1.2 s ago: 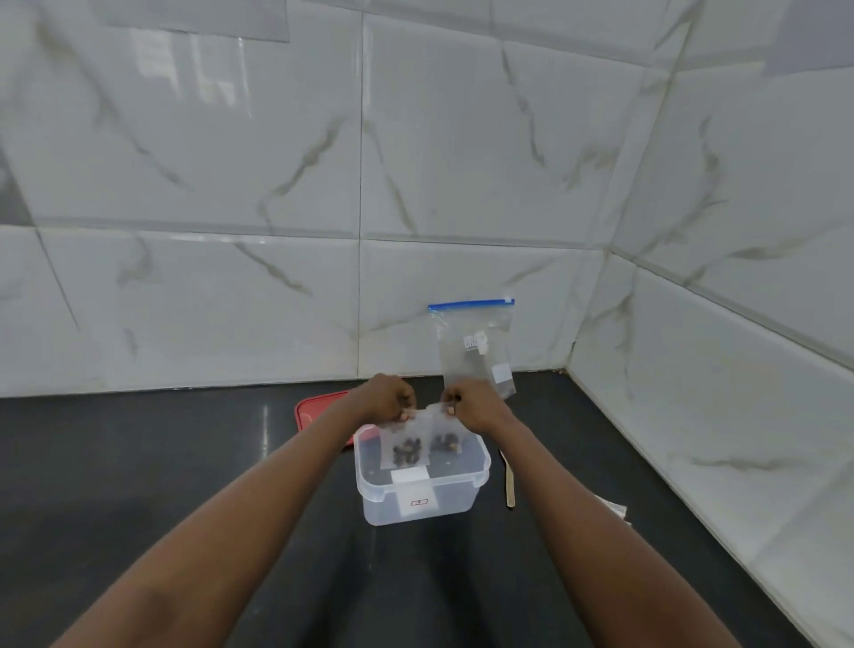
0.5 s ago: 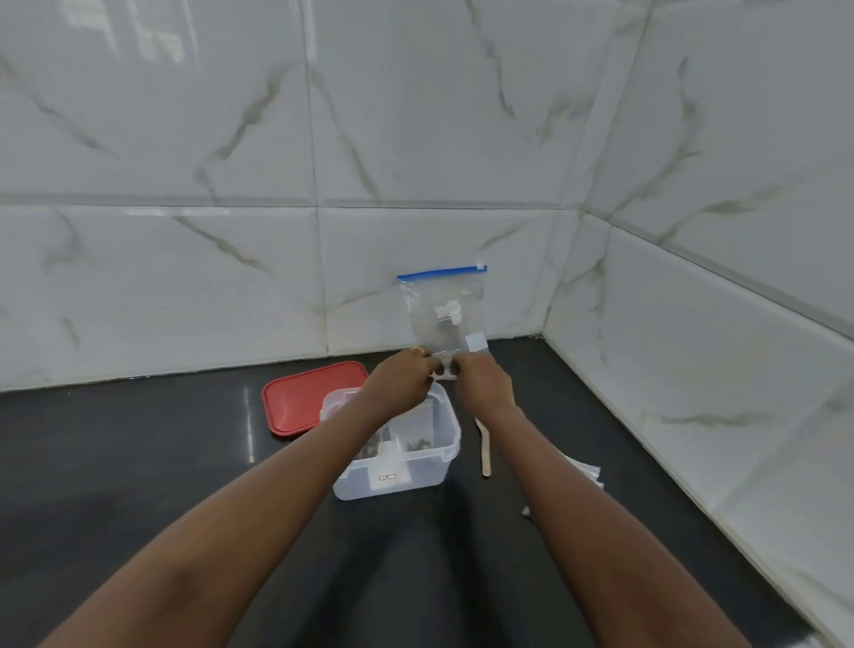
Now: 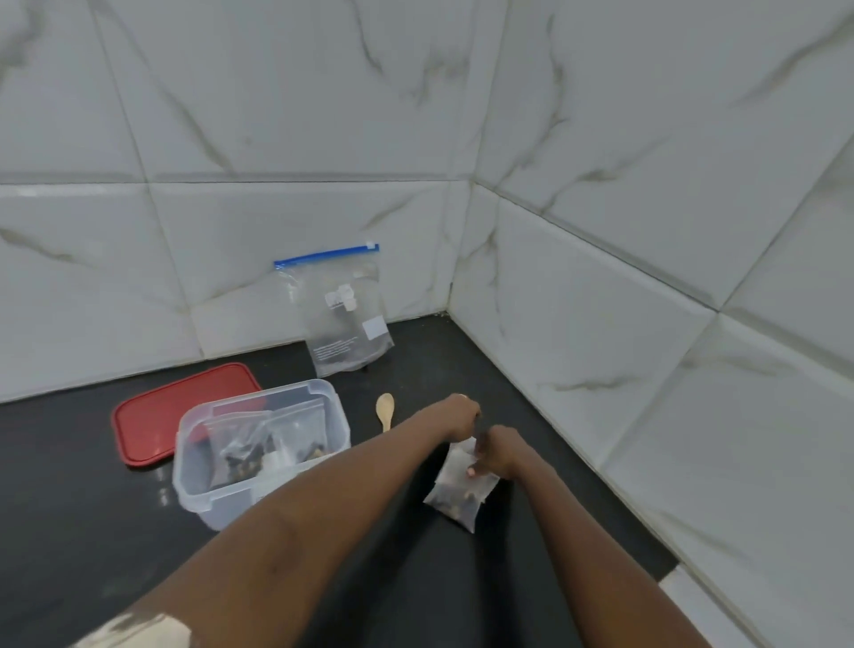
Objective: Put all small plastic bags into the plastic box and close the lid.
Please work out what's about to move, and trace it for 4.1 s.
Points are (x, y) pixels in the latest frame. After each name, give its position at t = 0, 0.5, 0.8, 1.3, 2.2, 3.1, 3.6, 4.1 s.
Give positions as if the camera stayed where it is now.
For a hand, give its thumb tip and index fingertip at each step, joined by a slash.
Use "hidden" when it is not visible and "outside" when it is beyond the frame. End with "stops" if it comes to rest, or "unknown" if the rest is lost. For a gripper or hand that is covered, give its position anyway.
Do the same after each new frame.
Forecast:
small plastic bag with mixed nuts: (450, 464) (452, 466) (431, 417) (278, 383) (241, 450) (241, 450) hidden hidden
small plastic bag with mixed nuts: (460, 494) (475, 494) (466, 421) (327, 358) (305, 440) (305, 440) hidden hidden
red plastic lid: (173, 410) (173, 410) (173, 410) (173, 410) (173, 410) (226, 351) (271, 411) (282, 424)
left hand: (469, 423)/(473, 412) (467, 434)/(469, 434) (441, 383)/(444, 385) (280, 343)/(283, 346) (141, 378)/(146, 388) (141, 367)/(154, 359) (181, 404)/(184, 393) (176, 414)/(188, 424)
right hand: (468, 473)/(480, 458) (491, 469)/(486, 451) (482, 410)/(469, 407) (349, 334)/(330, 338) (260, 351)/(264, 355) (278, 325)/(285, 313) (316, 371)/(321, 372) (334, 389)/(334, 384)

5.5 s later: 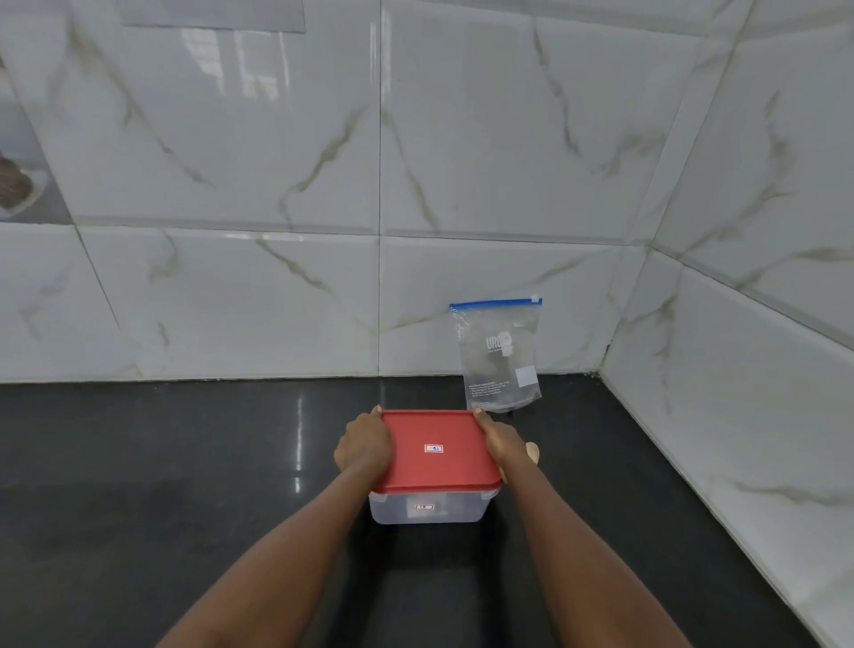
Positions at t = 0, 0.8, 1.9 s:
red plastic lid: (434, 450) (403, 428) (377, 368)
clear plastic box: (434, 500) (417, 486) (386, 414)
small wooden spoon: (532, 456) (532, 456) (443, 392)
left hand: (373, 407)/(370, 434) (452, 464)/(450, 434) (401, 396)/(404, 366)
right hand: (475, 403)/(471, 433) (476, 415)/(465, 448) (444, 415)/(451, 418)

